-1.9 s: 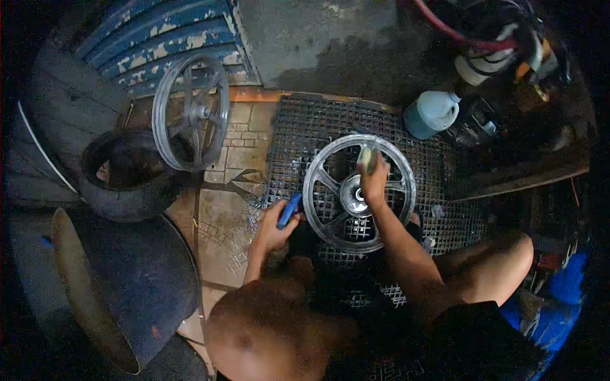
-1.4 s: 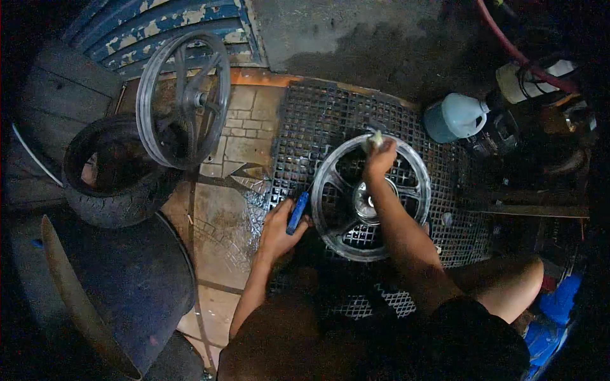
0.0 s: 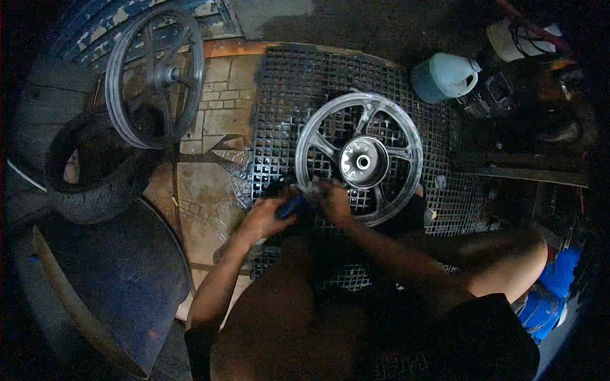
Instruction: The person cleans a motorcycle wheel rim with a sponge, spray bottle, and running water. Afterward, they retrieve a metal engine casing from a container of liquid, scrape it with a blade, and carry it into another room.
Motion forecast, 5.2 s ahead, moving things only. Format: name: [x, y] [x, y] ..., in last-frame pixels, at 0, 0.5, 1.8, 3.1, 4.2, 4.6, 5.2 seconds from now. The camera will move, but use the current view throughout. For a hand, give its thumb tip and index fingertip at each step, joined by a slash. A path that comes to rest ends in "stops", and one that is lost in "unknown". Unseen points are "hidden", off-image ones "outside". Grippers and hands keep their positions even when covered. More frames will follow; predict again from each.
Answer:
small yellow-green sponge: [319, 188] [334, 200] [380, 205] [409, 177] [415, 148] [396, 149] [410, 136]
greenish spray bottle with blue trigger head: [281, 211] [240, 239] [275, 224] [284, 217] [283, 219] [281, 219] [275, 219]
left hand: [290, 220]/[286, 200] [299, 230]/[297, 213] [334, 231]/[338, 209] [349, 220]/[350, 190] [350, 218]/[347, 189] [352, 216]/[347, 184] [346, 211]/[337, 180]
right hand: [319, 197]/[321, 186] [332, 212]/[334, 201] [384, 208]/[380, 202] [414, 187]/[411, 174] [420, 160]/[413, 149] [402, 154]/[399, 146] [414, 140]/[408, 131]

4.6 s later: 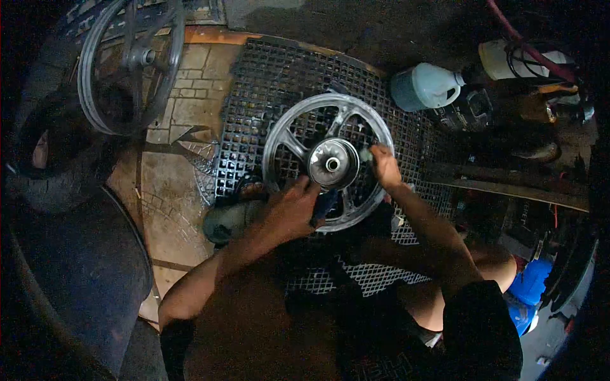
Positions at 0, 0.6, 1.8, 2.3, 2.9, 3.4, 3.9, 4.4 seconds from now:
small yellow-green sponge: [368, 154] [384, 142] [354, 112] [328, 106] [299, 143] [325, 133] [359, 145] [330, 185]
greenish spray bottle with blue trigger head: [245, 219] [239, 220] [227, 219] [217, 221] [217, 233] [219, 231] [227, 227] [226, 228]
left hand: [319, 221]/[316, 186] [315, 216]/[307, 182] [292, 194]/[279, 167] [271, 187]/[258, 164] [272, 194]/[259, 180] [285, 202]/[272, 187] [298, 194]/[289, 181] [298, 203]/[287, 182]
right hand: [374, 159]/[371, 151] [388, 146]/[383, 137] [357, 116]/[355, 108] [325, 109]/[330, 97] [308, 149]/[304, 149] [332, 136]/[329, 131] [361, 151]/[360, 141] [326, 183]/[328, 179]

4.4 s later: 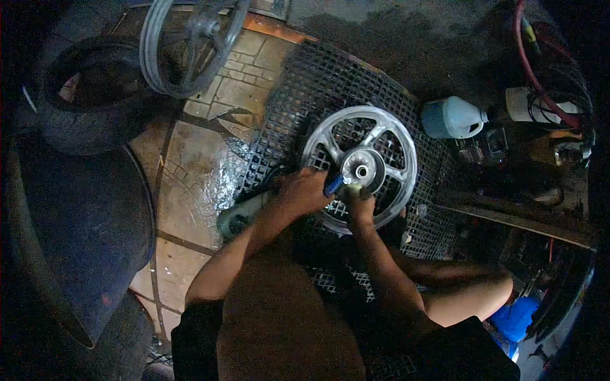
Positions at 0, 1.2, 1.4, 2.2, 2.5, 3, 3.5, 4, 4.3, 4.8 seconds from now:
small yellow-green sponge: [355, 190] [377, 180] [369, 182] [356, 174] [358, 169] [372, 175] [358, 176] [356, 169] [375, 179] [373, 173]
greenish spray bottle with blue trigger head: [255, 210] [253, 210] [252, 211] [252, 211] [251, 211] [251, 211] [253, 208] [258, 191] [216, 148] [210, 137]
left hand: [331, 199]/[324, 178] [325, 200]/[317, 183] [322, 197]/[315, 176] [318, 196]/[311, 173] [317, 195]/[309, 175] [320, 198]/[312, 176] [325, 205]/[321, 184] [281, 161]/[270, 136] [212, 127]/[187, 112] [188, 159]/[170, 133]
right hand: [352, 188]/[354, 185] [380, 192]/[382, 190] [370, 188]/[374, 185] [349, 173]/[350, 170] [367, 180]/[359, 174] [372, 179]/[371, 177] [349, 172]/[354, 168] [356, 185]/[352, 173] [381, 190]/[374, 176] [374, 181]/[372, 179]

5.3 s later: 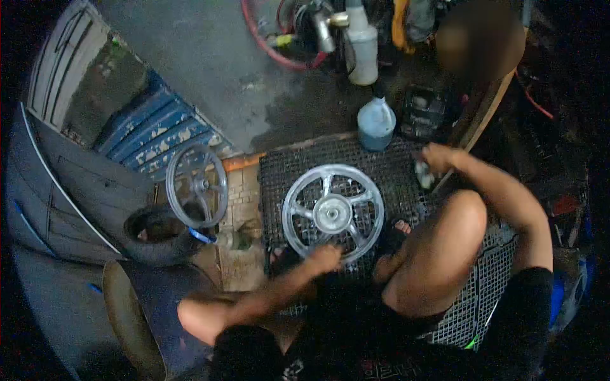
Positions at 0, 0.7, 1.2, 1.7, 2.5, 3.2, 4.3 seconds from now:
silver five-spoke wheel rim with drum hub: [333, 213] [333, 194] [343, 164] [358, 159] [350, 164] [347, 165] [343, 169]
left hand: [338, 267]/[335, 255] [359, 221]/[351, 222] [339, 122]/[338, 135] [359, 113]/[353, 119] [341, 118]/[338, 115] [336, 124]/[334, 116] [348, 122]/[326, 120]
right hand: [431, 176]/[424, 167] outside [275, 0]/outside outside [313, 104]/[324, 107] [327, 107]/[332, 110] [322, 106]/[330, 110]

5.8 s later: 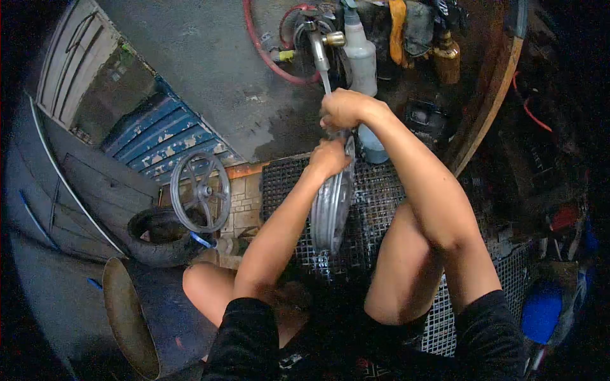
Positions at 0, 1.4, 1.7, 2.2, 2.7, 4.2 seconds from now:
silver five-spoke wheel rim with drum hub: [333, 198] [337, 197] [346, 185] [341, 179] [344, 167] [345, 165]
left hand: [349, 159]/[336, 141] [330, 162]/[316, 142] [343, 137]/[320, 133] [338, 150]/[331, 130] [344, 159]/[334, 142] [351, 139]/[336, 122]
right hand: [324, 123]/[331, 120] [323, 158]/[322, 156] [342, 139]/[344, 143] [341, 127]/[344, 133] [347, 126]/[348, 133] [357, 144]/[356, 155]

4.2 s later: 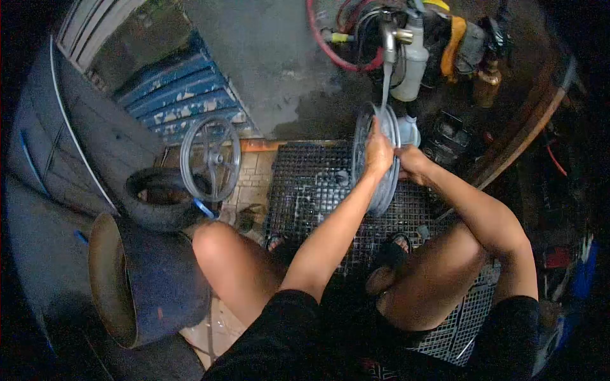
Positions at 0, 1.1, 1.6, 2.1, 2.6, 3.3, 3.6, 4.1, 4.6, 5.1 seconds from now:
silver five-spoke wheel rim with drum hub: [376, 160] [378, 160] [381, 160] [384, 169] [372, 169] [368, 184] [385, 174] [383, 165] [380, 164] [387, 172]
left hand: [387, 136]/[375, 116] [387, 162]/[380, 170] [369, 141]/[370, 136] [390, 133]/[384, 130] [349, 177]/[350, 149] [403, 154]/[381, 137] [395, 131]/[382, 126] [389, 149]/[392, 154] [387, 143]/[387, 148] [376, 141]/[373, 140]
right hand: [391, 142]/[388, 153] [386, 118]/[388, 129] [384, 120]/[388, 129] [388, 131]/[388, 131] [358, 153]/[363, 147] [403, 140]/[412, 144] [400, 157]/[404, 164] [398, 128]/[402, 134] [393, 128]/[399, 133] [406, 152]/[411, 151]

